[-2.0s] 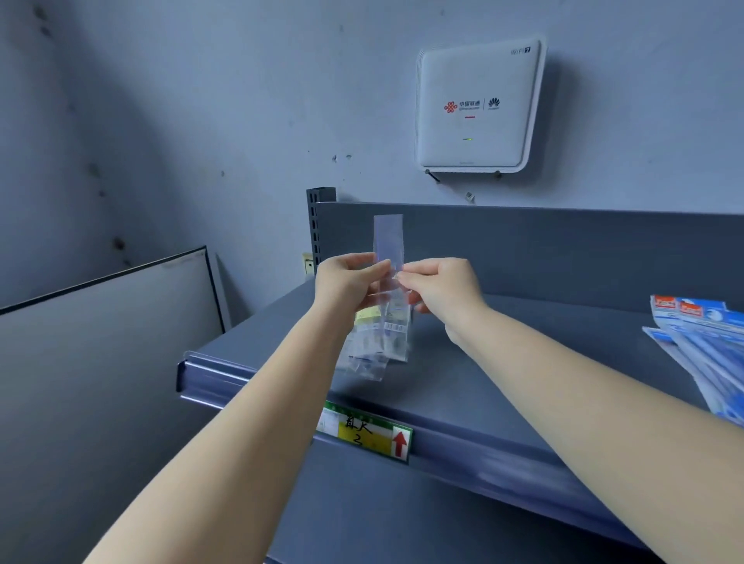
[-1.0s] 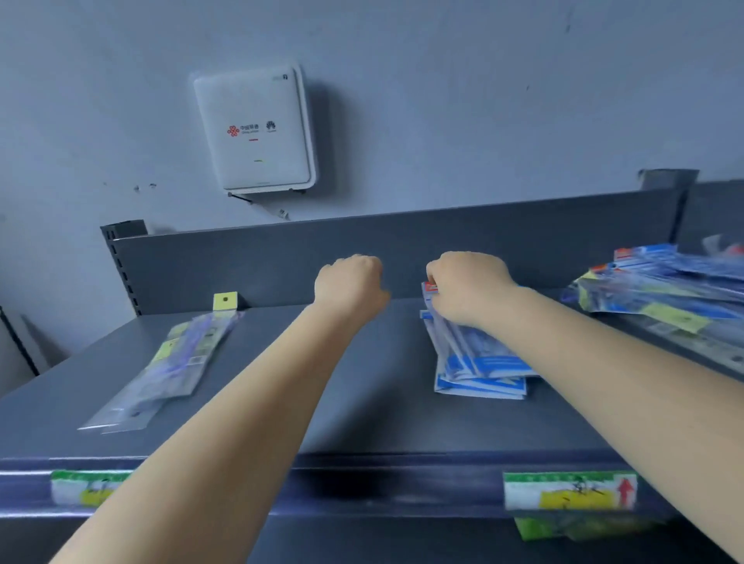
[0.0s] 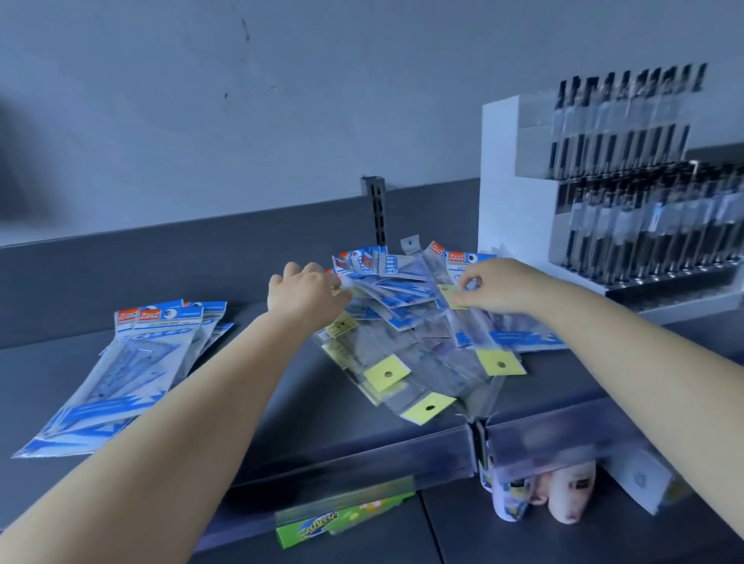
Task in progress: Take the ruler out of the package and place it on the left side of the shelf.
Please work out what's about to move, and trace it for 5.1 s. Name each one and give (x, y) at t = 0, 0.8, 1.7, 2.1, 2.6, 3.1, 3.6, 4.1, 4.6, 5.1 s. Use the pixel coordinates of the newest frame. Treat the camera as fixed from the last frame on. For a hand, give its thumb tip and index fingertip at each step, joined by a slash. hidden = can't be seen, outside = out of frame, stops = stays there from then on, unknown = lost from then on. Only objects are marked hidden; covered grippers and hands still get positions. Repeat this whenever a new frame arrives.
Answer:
clear ruler in yellow-label sleeve: hidden (338, 308) (277, 292) (106, 323) outside outside outside stops
blue set square pack: (494, 308) (479, 301) (381, 272) (252, 290) (119, 363) stops
left hand: (345, 284)/(341, 283) (311, 307)/(311, 295) (207, 268)/(205, 275) outside outside outside outside (21, 344)/(21, 321) (279, 334)/(272, 306) (369, 348)/(324, 339)
right hand: (453, 294)/(461, 291) (451, 294)/(475, 252) (391, 257)/(383, 254) (265, 279)/(254, 273) (132, 302)/(175, 260) outside outside (83, 347)/(93, 326) (313, 332)/(324, 309) (431, 321)/(431, 297)

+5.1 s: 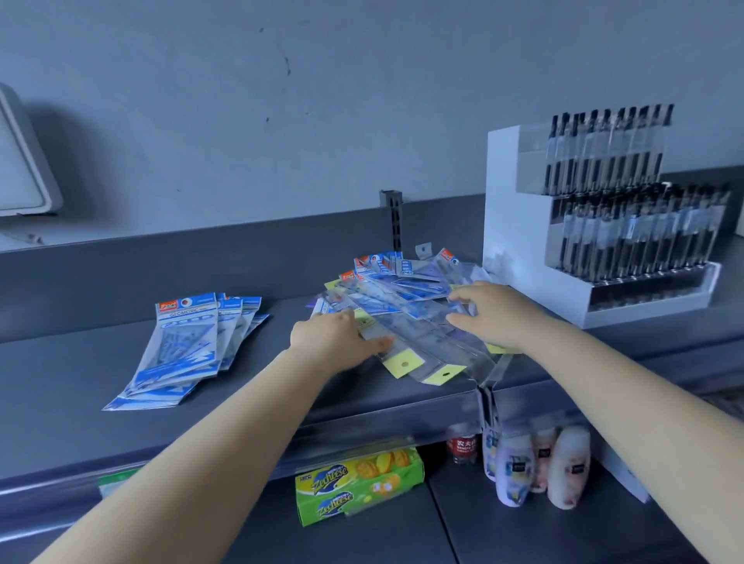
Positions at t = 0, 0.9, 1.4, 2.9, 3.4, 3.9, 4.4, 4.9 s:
narrow ruler in yellow-label sleeve: (381, 338) (328, 319) (283, 308) outside outside outside outside outside
wide ruler in yellow-label sleeve: hidden (480, 312) (447, 256) outside outside outside outside outside
left hand: (391, 333)/(350, 327) (329, 322)/(328, 314) (283, 308)/(288, 309) outside outside outside outside (148, 303)/(146, 290)
right hand: (444, 311)/(443, 293) (455, 306)/(478, 292) (434, 237)/(427, 236) outside outside outside outside (200, 298)/(206, 284)

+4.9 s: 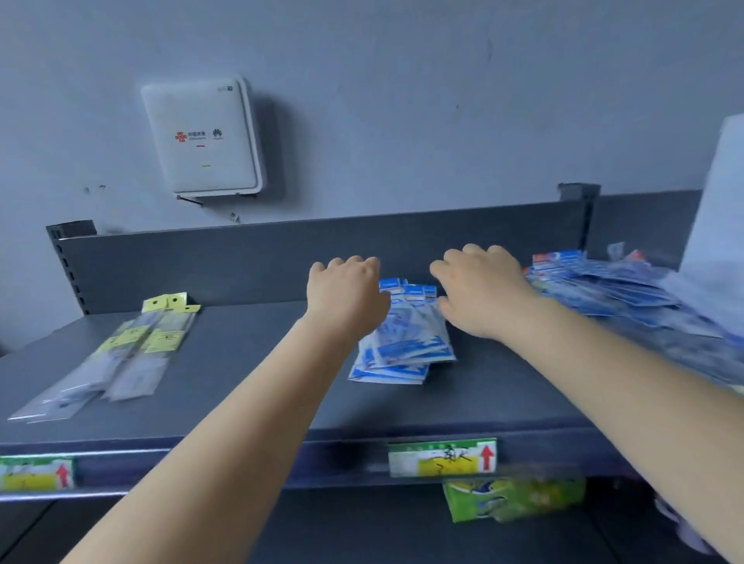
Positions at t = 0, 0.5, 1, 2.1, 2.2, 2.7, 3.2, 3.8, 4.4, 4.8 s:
blue set square pack: hidden hidden (633, 283) (603, 225) (597, 222) (493, 277) (395, 321) stops
purple-tinted ruler in clear sleeve: hidden hidden (703, 287) (707, 251) (702, 243) (620, 275) (472, 278) (192, 299) (131, 358) (131, 358)
left hand: (381, 282)/(372, 270) (602, 309)/(576, 292) (622, 270)/(599, 261) (552, 186)/(566, 191) (540, 185)/(557, 186) (442, 220)/(454, 227) (354, 230)/(350, 247) (131, 285)/(145, 277) (175, 297)/(177, 283) (347, 288)/(343, 274)
right hand: (436, 282)/(434, 269) (692, 301)/(682, 284) (702, 303)/(704, 289) (693, 252)/(709, 245) (687, 240)/(700, 237) (596, 258)/(597, 248) (460, 260)/(460, 244) (197, 281)/(207, 269) (213, 289)/(212, 276) (383, 295)/(379, 280)

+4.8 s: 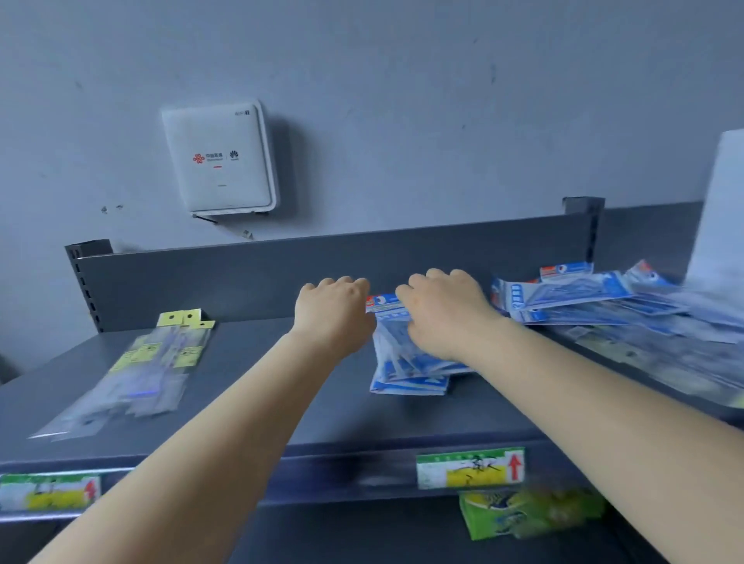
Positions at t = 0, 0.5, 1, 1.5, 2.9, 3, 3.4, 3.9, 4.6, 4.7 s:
blue set square pack: hidden hidden (541, 293) (608, 294) (427, 334) stops
clear ruler in clear sleeve: hidden hidden hidden (703, 295) (478, 320) (438, 313) (249, 309) (164, 361) stops
left hand: (368, 302)/(362, 288) (593, 316)/(577, 296) (608, 302)/(597, 288) (605, 295)/(613, 294) (348, 312)/(383, 303) (327, 307)/(350, 301) (161, 312)/(177, 301) (101, 328)/(120, 315) (393, 294)/(388, 286) (447, 293)/(441, 281)
right hand: (405, 308)/(400, 293) (677, 314)/(660, 297) (743, 304)/(726, 295) (728, 309)/(728, 279) (454, 284)/(454, 268) (420, 285)/(421, 277) (262, 279)/(260, 269) (211, 316)/(179, 327) (430, 301)/(422, 286) (483, 301)/(473, 285)

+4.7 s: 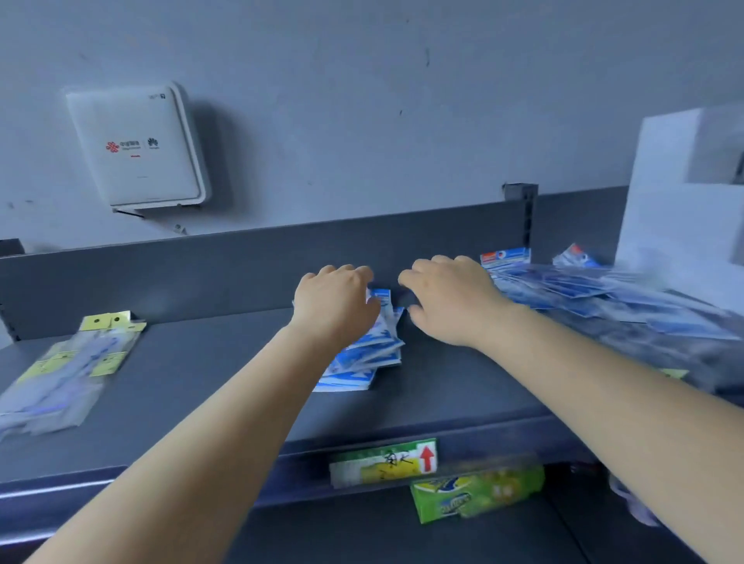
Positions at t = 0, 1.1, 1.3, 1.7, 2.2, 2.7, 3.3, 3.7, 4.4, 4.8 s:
blue set square pack: hidden (545, 283) (549, 284) (552, 279) (505, 226) (348, 256) (348, 318) stops
purple-tinted ruler in clear sleeve: hidden (611, 275) (611, 275) (634, 257) (622, 216) (461, 244) (299, 278) (144, 324) (79, 378) (79, 378)
left hand: (372, 286)/(369, 273) (572, 283)/(530, 296) (559, 285)/(539, 294) (541, 281)/(534, 272) (464, 267)/(468, 259) (362, 309)/(350, 288) (228, 319)/(219, 316) (39, 345)/(43, 328) (171, 323)/(165, 307) (327, 300)/(318, 283)
right hand: (405, 292)/(398, 276) (630, 289)/(619, 274) (632, 291)/(633, 272) (643, 278)/(641, 257) (633, 224)/(613, 211) (466, 249)/(454, 231) (298, 278)/(286, 265) (123, 336)/(151, 316) (215, 314)/(218, 301) (358, 295)/(356, 280)

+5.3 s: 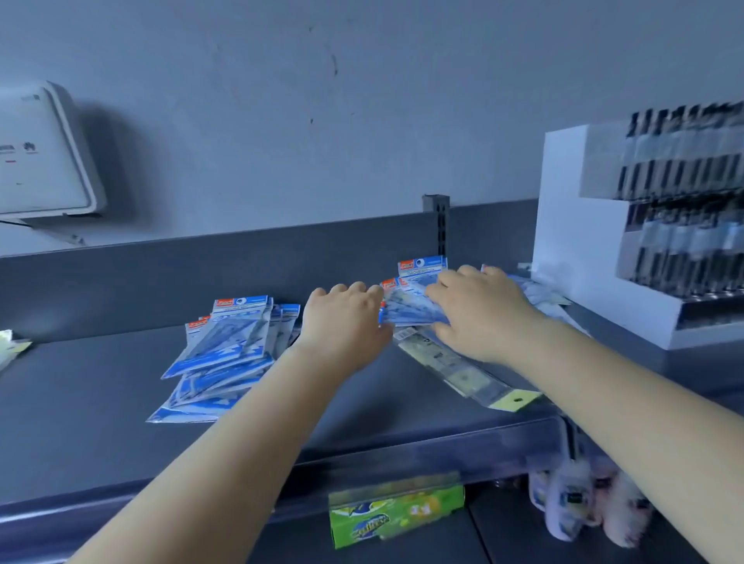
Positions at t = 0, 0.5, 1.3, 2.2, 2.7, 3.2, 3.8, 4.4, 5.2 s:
transparent ruler in clear sleeve: hidden hidden (475, 299) (429, 246) (168, 241) outside outside hidden hidden
bunch of transparent sleeved rulers: hidden (495, 301) (502, 301) (457, 245) (238, 259) outside outside outside hidden
left hand: (391, 311)/(378, 291) (479, 282)/(461, 268) (467, 311)/(456, 302) (424, 288)/(420, 284) (170, 301)/(161, 284) outside outside outside/(5, 311) (371, 293)/(361, 277)
right hand: (425, 311)/(424, 291) (515, 299)/(507, 282) (516, 304)/(513, 292) (434, 264)/(436, 267) (241, 269)/(233, 252) outside/(7, 292) outside (63, 307)/(71, 290) (401, 296)/(403, 273)

